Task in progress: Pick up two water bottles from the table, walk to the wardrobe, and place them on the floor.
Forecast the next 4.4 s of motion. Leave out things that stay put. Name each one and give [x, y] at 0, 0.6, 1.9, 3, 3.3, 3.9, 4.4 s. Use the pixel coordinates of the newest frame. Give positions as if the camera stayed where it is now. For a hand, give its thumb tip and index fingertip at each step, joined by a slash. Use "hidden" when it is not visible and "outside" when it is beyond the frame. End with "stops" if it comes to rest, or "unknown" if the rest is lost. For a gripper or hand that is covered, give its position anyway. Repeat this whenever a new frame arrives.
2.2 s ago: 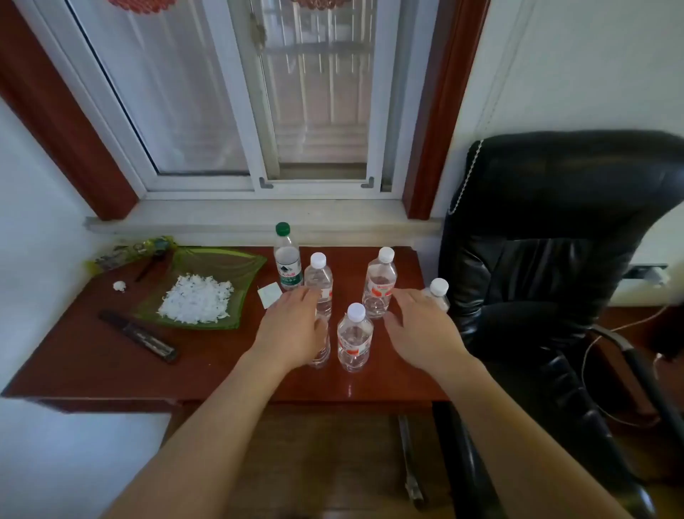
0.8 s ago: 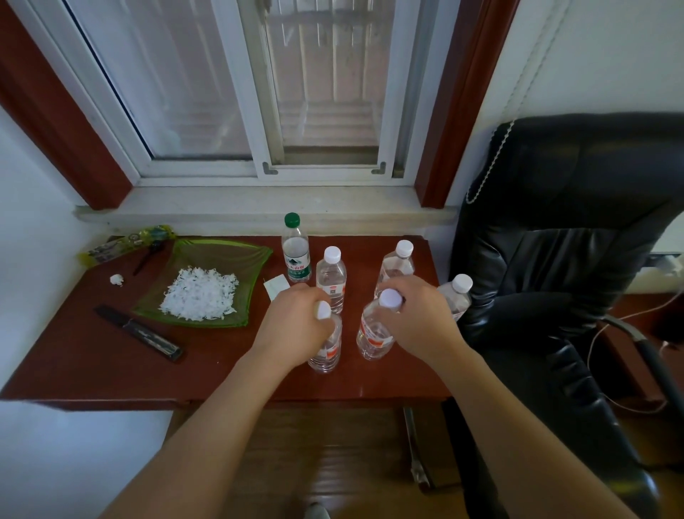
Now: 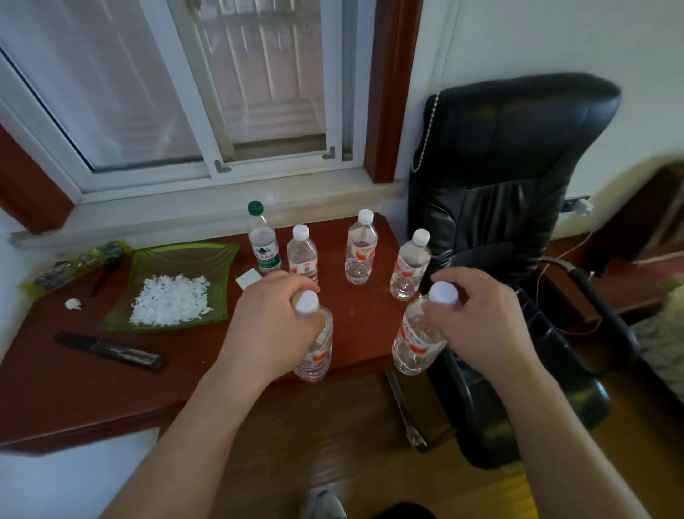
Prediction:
clear water bottle with white cap and red label: [314, 342] [473, 442] outside hidden hidden hidden hidden
clear water bottle with white cap and red label: [421, 333] [615, 481] hidden hidden hidden hidden hidden
left hand: [319, 311]/[320, 285] [481, 397]/[490, 367] unknown
right hand: [427, 301]/[431, 276] [639, 448]/[656, 411] unknown

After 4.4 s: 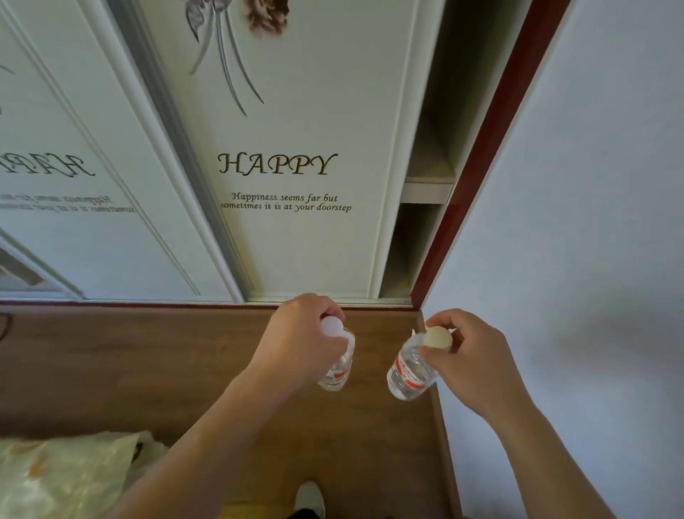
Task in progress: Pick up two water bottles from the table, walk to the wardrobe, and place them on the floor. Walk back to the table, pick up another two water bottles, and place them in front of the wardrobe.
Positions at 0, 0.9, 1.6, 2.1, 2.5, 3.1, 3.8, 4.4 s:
clear water bottle with white cap and red label: [338, 358] [371, 274] [372, 315] [379, 323] stops
clear water bottle with white cap and red label: [415, 366] [409, 273] [393, 317] [394, 323] stops
left hand: [343, 337]/[346, 318] [375, 260]/[377, 250] [375, 309]/[375, 303] [381, 318]/[381, 315] [384, 318]/[384, 315] [383, 320]/[382, 312] [378, 290]/[378, 283] [378, 214]/[374, 203]
right hand: [417, 339]/[427, 323] [408, 263]/[414, 254] [393, 312]/[396, 306] [395, 319]/[395, 314] [397, 318]/[397, 313] [396, 320]/[400, 311] [402, 294]/[407, 287] [422, 220]/[429, 213]

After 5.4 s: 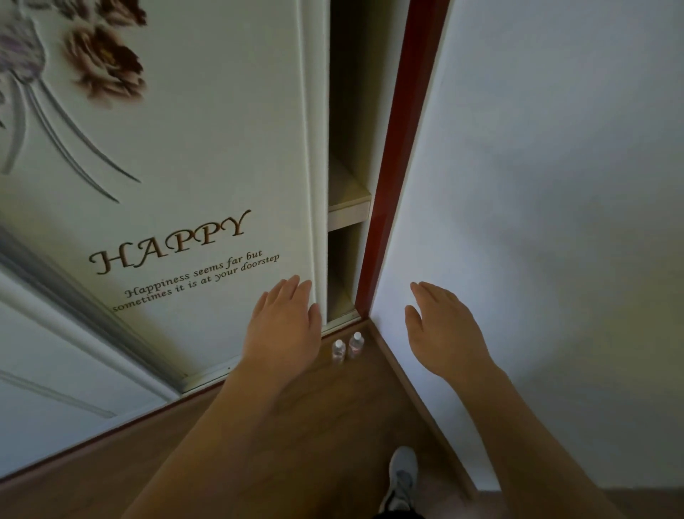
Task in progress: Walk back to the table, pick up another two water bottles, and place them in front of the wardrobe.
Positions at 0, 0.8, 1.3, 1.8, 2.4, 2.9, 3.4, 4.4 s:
left hand: [317, 300]/[307, 274] outside/[604, 470] outside unknown
right hand: [403, 306]/[413, 283] outside unknown

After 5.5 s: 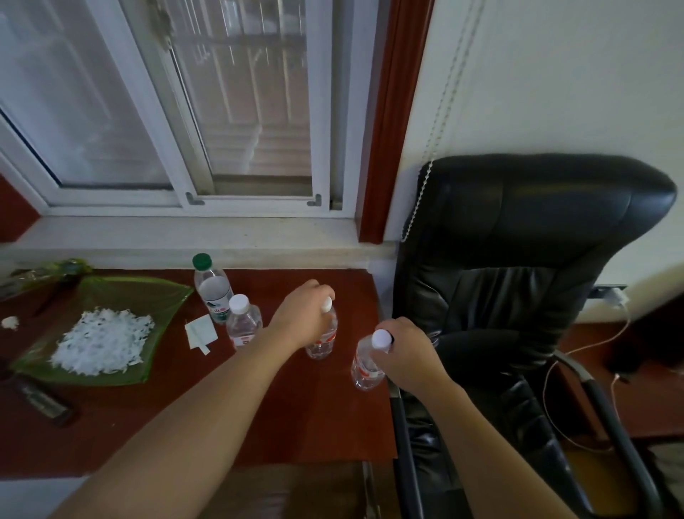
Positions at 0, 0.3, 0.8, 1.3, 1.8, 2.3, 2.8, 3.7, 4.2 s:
clear water bottle with white cap and red label: [323, 331] [324, 334] [323, 349] [339, 405] outside outside hidden hidden hidden
clear water bottle with white cap and red label: [370, 362] [370, 362] [388, 368] [461, 444] outside hidden hidden hidden hidden
left hand: [327, 312]/[332, 300] [323, 310]/[330, 303] [322, 330]/[332, 305] [348, 389]/[365, 358] outside unknown
right hand: [377, 347]/[377, 340] [379, 350]/[377, 347] [399, 356]/[401, 340] [485, 438]/[493, 411] outside unknown

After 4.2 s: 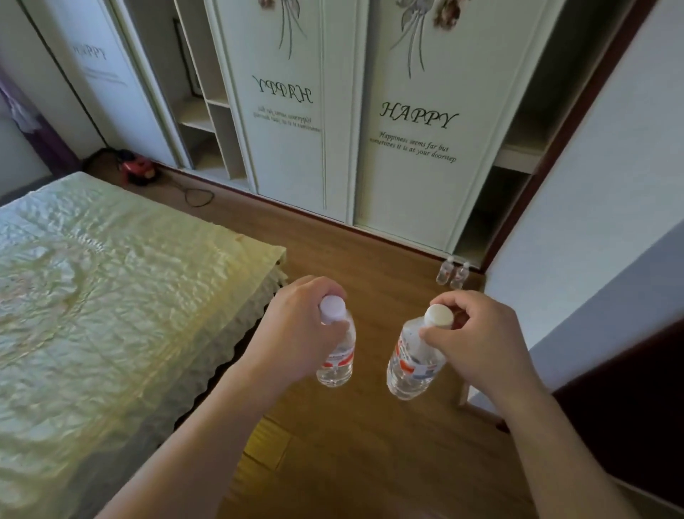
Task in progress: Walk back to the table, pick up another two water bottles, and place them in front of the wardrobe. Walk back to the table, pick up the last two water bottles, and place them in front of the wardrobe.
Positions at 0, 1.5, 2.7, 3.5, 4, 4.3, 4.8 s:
clear water bottle with white cap and red label: [337, 346] [434, 64] [419, 212] [419, 230] [420, 226] [426, 202] [426, 202]
clear water bottle with white cap and red label: [417, 355] [446, 123] [424, 231] [422, 247] stops
left hand: [343, 322]/[347, 297] [426, 125]/[428, 120] [414, 235]/[417, 231] [415, 252]/[417, 248] [415, 246]/[418, 240] [422, 225]/[423, 221] [440, 155]/[441, 152]
right hand: [418, 328]/[429, 309] [450, 140]/[454, 133] [426, 238]/[427, 235] [424, 253]/[425, 250] [428, 249]/[434, 243] [436, 227]/[442, 224] [458, 157]/[463, 157]

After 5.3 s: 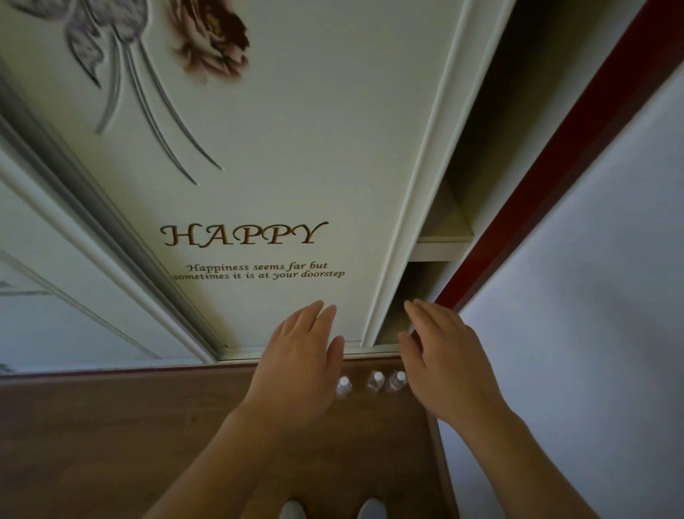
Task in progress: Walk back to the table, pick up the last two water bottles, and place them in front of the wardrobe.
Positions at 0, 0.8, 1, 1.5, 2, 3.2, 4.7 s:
left hand: [343, 333]/[334, 295] [450, 463]/[461, 395] outside unknown
right hand: [399, 336]/[400, 305] outside/[556, 485] outside unknown

